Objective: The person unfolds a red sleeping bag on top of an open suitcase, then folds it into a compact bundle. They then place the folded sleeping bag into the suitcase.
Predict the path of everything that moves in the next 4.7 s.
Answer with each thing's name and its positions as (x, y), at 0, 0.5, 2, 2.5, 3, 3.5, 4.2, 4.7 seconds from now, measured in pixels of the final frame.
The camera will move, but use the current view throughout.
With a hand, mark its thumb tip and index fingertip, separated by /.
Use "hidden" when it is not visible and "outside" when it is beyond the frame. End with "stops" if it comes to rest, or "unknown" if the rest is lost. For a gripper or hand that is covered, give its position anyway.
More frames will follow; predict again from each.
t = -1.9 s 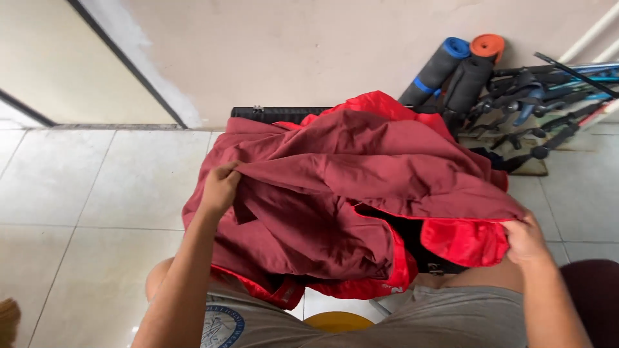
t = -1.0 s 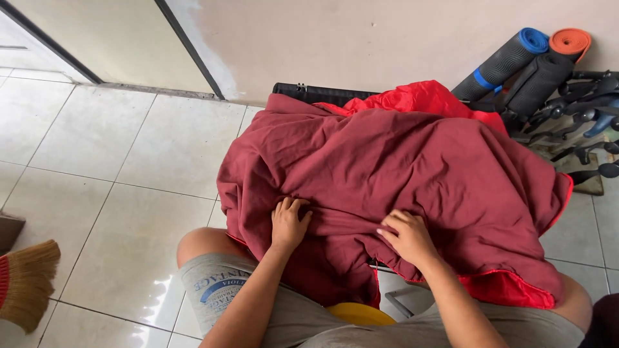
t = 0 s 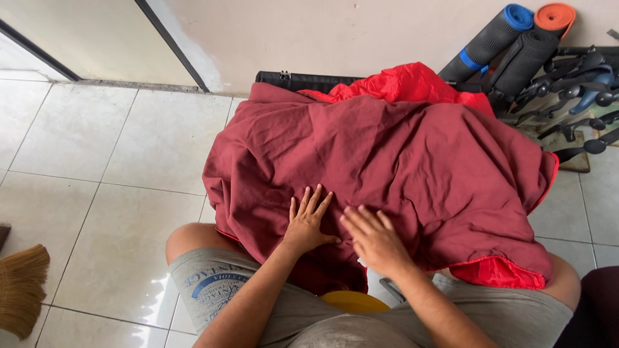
red and maroon sleeping bag: (372, 169) (376, 167) (375, 173) (376, 173) (376, 183) (368, 190) (367, 174) (384, 185)
left hand: (338, 242)/(333, 193) (333, 229)/(334, 219) (350, 198)/(348, 194) (348, 204)/(351, 203) (344, 223)/(343, 218) (369, 181)/(371, 180) (382, 110)/(374, 104) (291, 118)/(302, 134)
right hand: (355, 240)/(344, 219) (419, 201)/(433, 170) (368, 200)/(371, 185) (358, 197)/(356, 191) (449, 182)/(442, 191) (428, 222)/(469, 187) (459, 225)/(445, 198) (442, 176)/(449, 152)

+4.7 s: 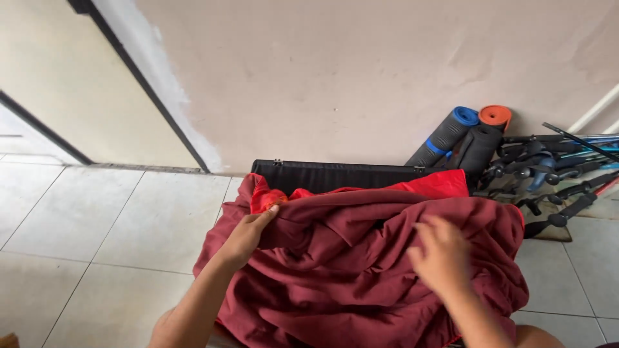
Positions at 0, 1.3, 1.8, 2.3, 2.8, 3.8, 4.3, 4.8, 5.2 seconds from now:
red and maroon sleeping bag: (363, 261) (359, 257) (356, 255) (355, 265) (347, 253) (350, 250) (355, 242) (380, 212) (355, 230)
left hand: (276, 205)/(287, 217) (217, 178)/(227, 186) (220, 158)/(200, 166) (297, 229)/(303, 211) (158, 178)/(172, 161) (212, 213)/(220, 201) (133, 183)/(144, 167) (189, 217)/(184, 201) (248, 289)/(240, 243)
right hand: (417, 251)/(419, 229) (356, 264)/(372, 247) (370, 279)/(370, 264) (356, 331)/(370, 277) (519, 223)/(494, 205) (436, 296)/(425, 289) unknown

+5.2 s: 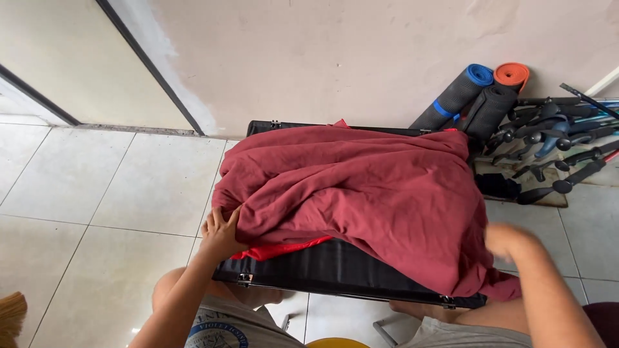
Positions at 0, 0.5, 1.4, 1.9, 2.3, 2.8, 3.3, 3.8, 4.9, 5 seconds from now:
red and maroon sleeping bag: (358, 193) (353, 197) (358, 223) (341, 249) (346, 242) (362, 234) (359, 245) (351, 237) (353, 243) (355, 243)
left hand: (249, 250)/(241, 206) (239, 226)/(239, 214) (252, 209)/(239, 177) (276, 271)/(265, 276) (265, 202)/(264, 174) (223, 156)/(208, 163) (229, 197)/(222, 212) (227, 183)/(213, 158) (298, 276)/(294, 278) (301, 276)/(299, 276)
right hand: (487, 242)/(485, 246) (432, 197)/(435, 192) (391, 194)/(408, 163) (426, 240)/(443, 247) (431, 262)/(436, 224) (508, 212)/(509, 200) (472, 243)/(470, 212) (433, 210)/(439, 179) (380, 269)/(388, 267) (381, 271)/(390, 268)

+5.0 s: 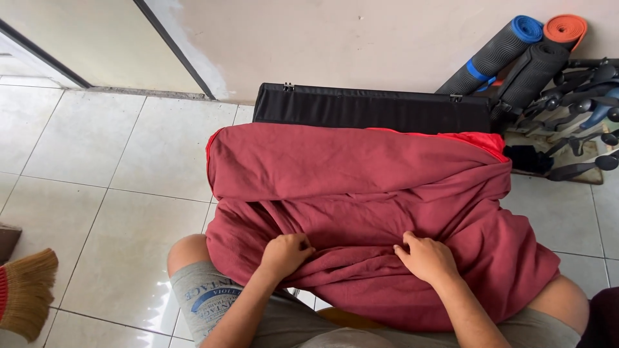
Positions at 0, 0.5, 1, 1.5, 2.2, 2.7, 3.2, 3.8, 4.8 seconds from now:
red and maroon sleeping bag: (369, 217) (372, 212) (366, 210) (365, 195) (364, 199) (361, 199) (365, 204) (362, 218) (408, 133)
left hand: (313, 248)/(310, 247) (365, 212)/(363, 185) (229, 170)/(211, 159) (363, 178)/(368, 158) (239, 155)/(245, 152) (384, 183)/(387, 162) (245, 159)/(242, 159) (240, 253)/(230, 215) (240, 100)/(230, 61)
right hand: (396, 247)/(405, 245) (379, 218)/(382, 188) (378, 218)/(389, 187) (382, 220)/(391, 188) (380, 220)/(389, 189) (381, 220)/(393, 194) (379, 219)/(389, 188) (439, 279)/(446, 244) outside

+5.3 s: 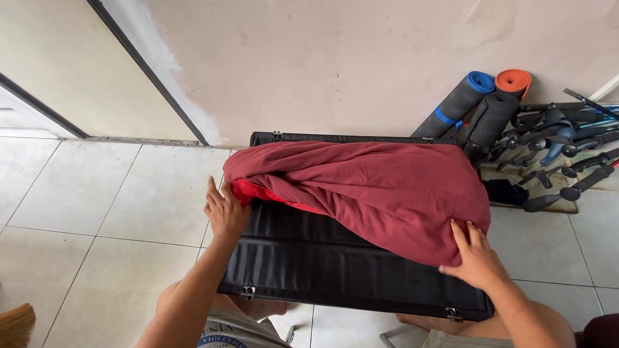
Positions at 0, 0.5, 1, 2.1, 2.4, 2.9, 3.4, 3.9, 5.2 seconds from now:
red and maroon sleeping bag: (363, 189) (380, 182) (357, 172) (359, 201) (365, 205) (351, 195) (399, 192) (356, 220) (362, 223)
left hand: (252, 206)/(225, 183) (193, 158)/(197, 149) (260, 211)/(245, 183) (258, 215)/(260, 196) (261, 230)/(264, 216) (262, 192)/(267, 176) (219, 184)/(235, 168) (287, 249)/(289, 230) (210, 245)/(218, 242)
right hand: (441, 272)/(454, 222) (558, 183)/(553, 172) (427, 238)/(459, 203) (497, 217)/(507, 210) (515, 227)/(513, 213) (456, 252)/(471, 213) (576, 180)/(573, 174) (381, 247)/(376, 223) (514, 197)/(513, 211)

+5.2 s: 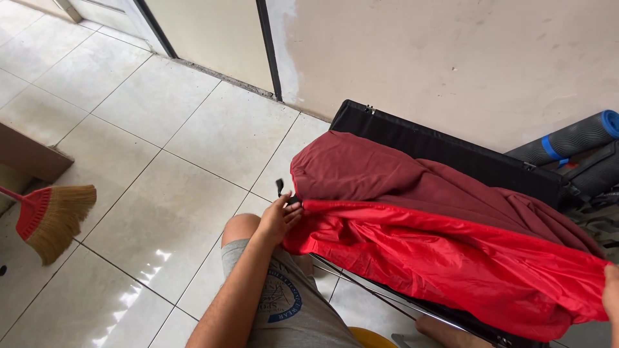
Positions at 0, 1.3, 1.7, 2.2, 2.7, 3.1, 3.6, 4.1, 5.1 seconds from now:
red and maroon sleeping bag: (435, 227) (434, 230) (446, 227) (460, 229) (449, 228) (483, 242) (476, 239) (444, 246) (434, 238)
left hand: (288, 193)/(292, 193) (299, 255)/(305, 222) (345, 213)/(346, 204) (388, 217)/(383, 210) (343, 216)/(345, 199) (332, 191)/(334, 182) (302, 176)/(299, 163) (296, 177)/(284, 165) (296, 185)/(289, 186)
right hand: (611, 260)/(602, 275) (327, 236)/(321, 227) (385, 217)/(379, 201) (392, 226)/(392, 209) (512, 253)/(498, 260) outside outside (571, 273)/(559, 257) (517, 288)/(524, 276)

